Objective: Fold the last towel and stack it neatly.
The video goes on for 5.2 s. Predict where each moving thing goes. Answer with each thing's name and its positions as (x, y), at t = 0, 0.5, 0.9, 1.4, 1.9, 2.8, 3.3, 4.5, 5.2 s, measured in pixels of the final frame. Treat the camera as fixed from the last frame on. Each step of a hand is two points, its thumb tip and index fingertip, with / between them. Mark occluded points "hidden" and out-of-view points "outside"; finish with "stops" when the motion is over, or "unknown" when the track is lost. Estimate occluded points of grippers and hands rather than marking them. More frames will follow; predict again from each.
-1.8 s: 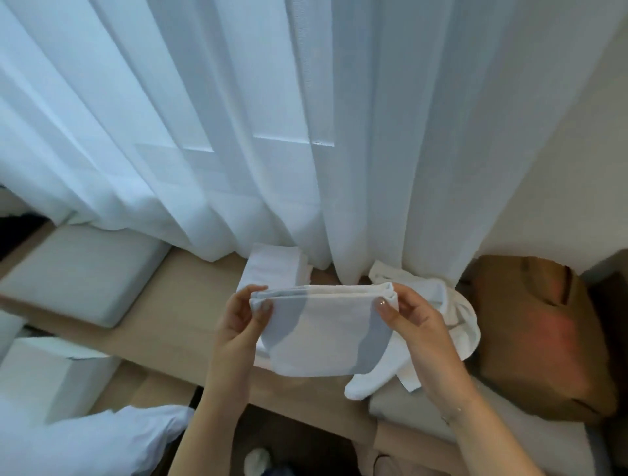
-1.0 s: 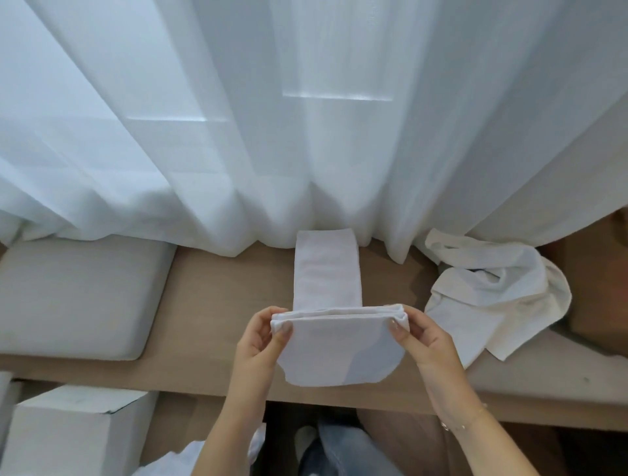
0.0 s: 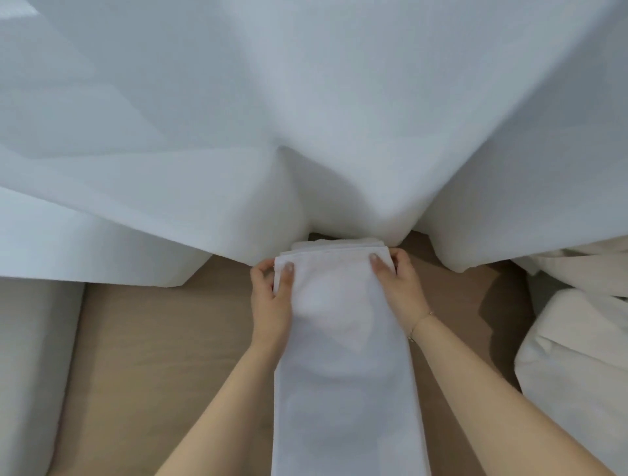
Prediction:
folded white towel: (343, 365) (346, 368) (342, 376) (347, 379) (340, 371) (354, 367) stops
loose white towel: (581, 358) (581, 358) (581, 358) (581, 358) (581, 358) (581, 358) (581, 358) outside outside
left hand: (288, 263)/(278, 261) (294, 256)/(274, 248) (296, 426)/(266, 395) (306, 461)/(296, 465) (291, 459)/(271, 432) (347, 443)/(342, 394) outside/(522, 418) outside outside
right hand: (372, 255)/(375, 257) (372, 246)/(389, 235) (401, 430)/(409, 403) (420, 433)/(423, 441) (414, 445)/(429, 416) (378, 468)/(399, 423) outside outside outside

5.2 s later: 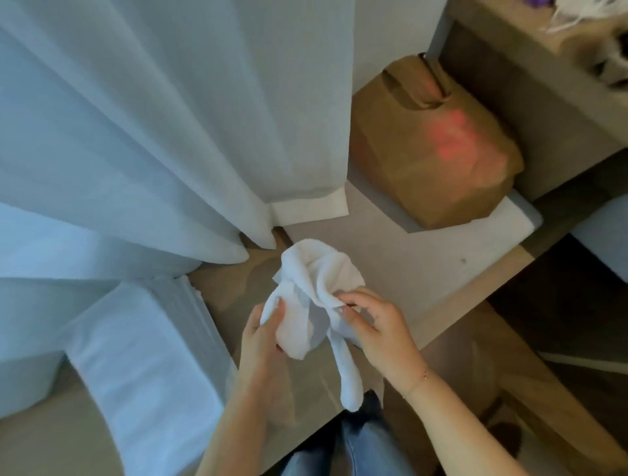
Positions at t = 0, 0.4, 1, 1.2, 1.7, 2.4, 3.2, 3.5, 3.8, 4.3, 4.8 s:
loose white towel: (316, 294) (257, 332) (282, 352) (435, 342) outside outside outside outside outside outside outside
left hand: (282, 301)/(287, 303) (204, 365)/(217, 353) (234, 397)/(223, 350) (596, 373)/(495, 283) unknown
right hand: (341, 305)/(328, 302) (208, 438)/(196, 433) outside outside unknown

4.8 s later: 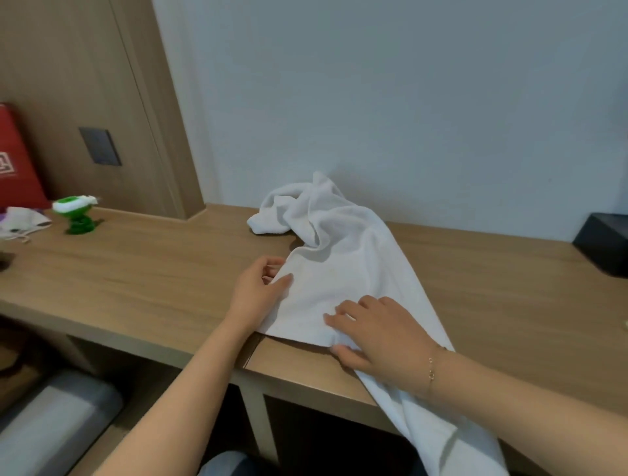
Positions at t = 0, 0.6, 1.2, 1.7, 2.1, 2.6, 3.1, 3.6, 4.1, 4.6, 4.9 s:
loose white towel: (343, 280) (416, 270) (445, 296) (447, 308) (446, 317) (427, 297) (395, 273) (353, 302) (337, 301) (300, 293) (309, 299)
left hand: (290, 275)/(287, 264) (401, 158)/(404, 146) (449, 267)/(451, 246) (445, 277)/(449, 260) (445, 283)/(440, 266) (300, 255)/(293, 263) (265, 252)/(270, 250) (144, 272)/(151, 279) (199, 290)/(182, 283) (79, 302)/(84, 308) (81, 312)/(55, 309)
right hand: (327, 342)/(322, 312) (498, 211)/(495, 215) (556, 255)/(554, 254) (485, 272)/(500, 244) (488, 281)/(488, 257) (389, 251)/(383, 244) (332, 261)/(326, 256) (343, 278)/(333, 258) (279, 296)/(268, 274) (256, 326)/(249, 285) (259, 322)/(256, 285)

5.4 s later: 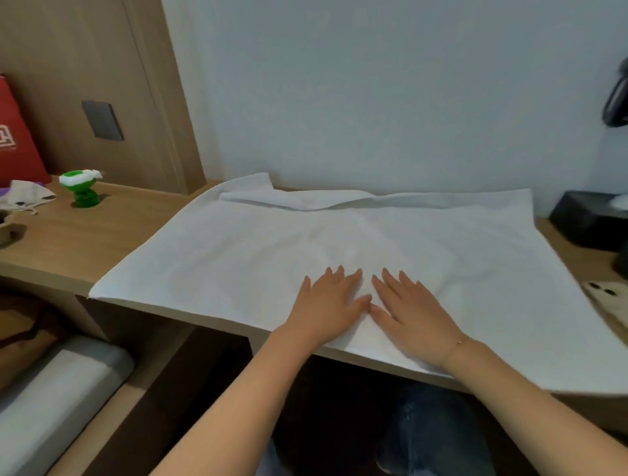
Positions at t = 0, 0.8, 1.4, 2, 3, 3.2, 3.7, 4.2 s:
loose white towel: (353, 275) (356, 281) (340, 274) (339, 280) (309, 242) (309, 246) (310, 239) (310, 256)
left hand: (365, 292)/(359, 265) (371, 315)/(366, 288) (247, 277)/(231, 255) (191, 248)/(178, 241) (212, 166)/(225, 176) (206, 175)/(217, 179) (223, 177)/(218, 181) (187, 179)/(186, 171)
right hand: (369, 301)/(372, 270) (541, 331)/(547, 300) (313, 284)/(317, 257) (314, 263)/(318, 260) (305, 200)/(308, 199) (320, 195)/(320, 194) (319, 181)/(324, 176) (310, 194)/(304, 190)

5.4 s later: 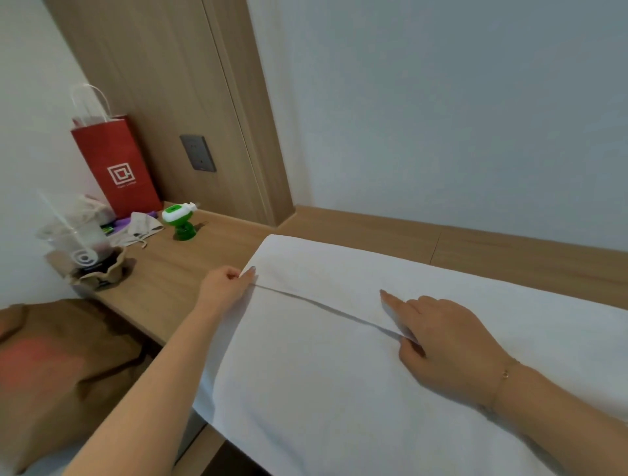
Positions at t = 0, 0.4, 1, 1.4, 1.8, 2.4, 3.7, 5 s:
loose white towel: (402, 358) (401, 363) (409, 362) (398, 362) (409, 357) (459, 392) (469, 389) (477, 398)
left hand: (252, 268)/(246, 282) (247, 266)/(234, 275) (404, 270)/(400, 249) (313, 255)/(306, 238) (356, 259)/(348, 238) (507, 306)/(495, 276) outside (605, 331)/(572, 288)
right hand: (401, 336)/(382, 295) (396, 338)/(404, 344) (415, 304)/(419, 271) (411, 311)/(420, 268) (409, 295)/(415, 267) outside outside outside

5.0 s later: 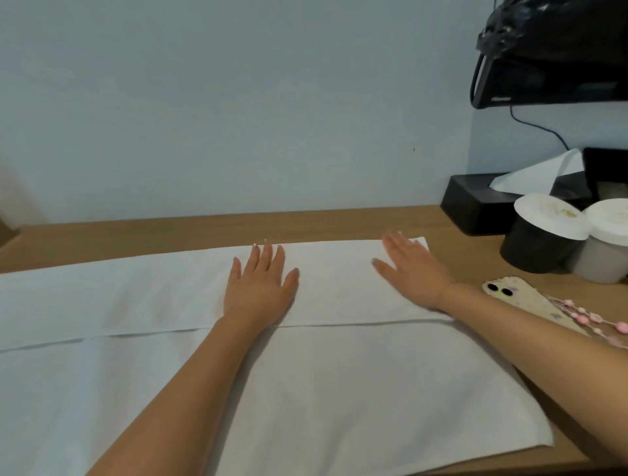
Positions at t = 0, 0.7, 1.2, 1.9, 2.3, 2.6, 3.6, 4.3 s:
loose white towel: (265, 353) (221, 342) (221, 342) (221, 342) (221, 342) (221, 342) (195, 318) (254, 313)
left hand: (292, 269)/(278, 244) (199, 276)/(197, 258) (93, 284)/(83, 265) outside (84, 352)/(103, 333) (261, 402)/(280, 377) (282, 388)/(279, 368) (308, 257)/(294, 264)
right hand: (375, 261)/(387, 235) (239, 253)/(237, 233) (165, 267)/(177, 243) (94, 285)/(112, 258) (153, 307)/(158, 318) (308, 415)/(282, 378) (490, 363)/(463, 351) (401, 249)/(410, 241)

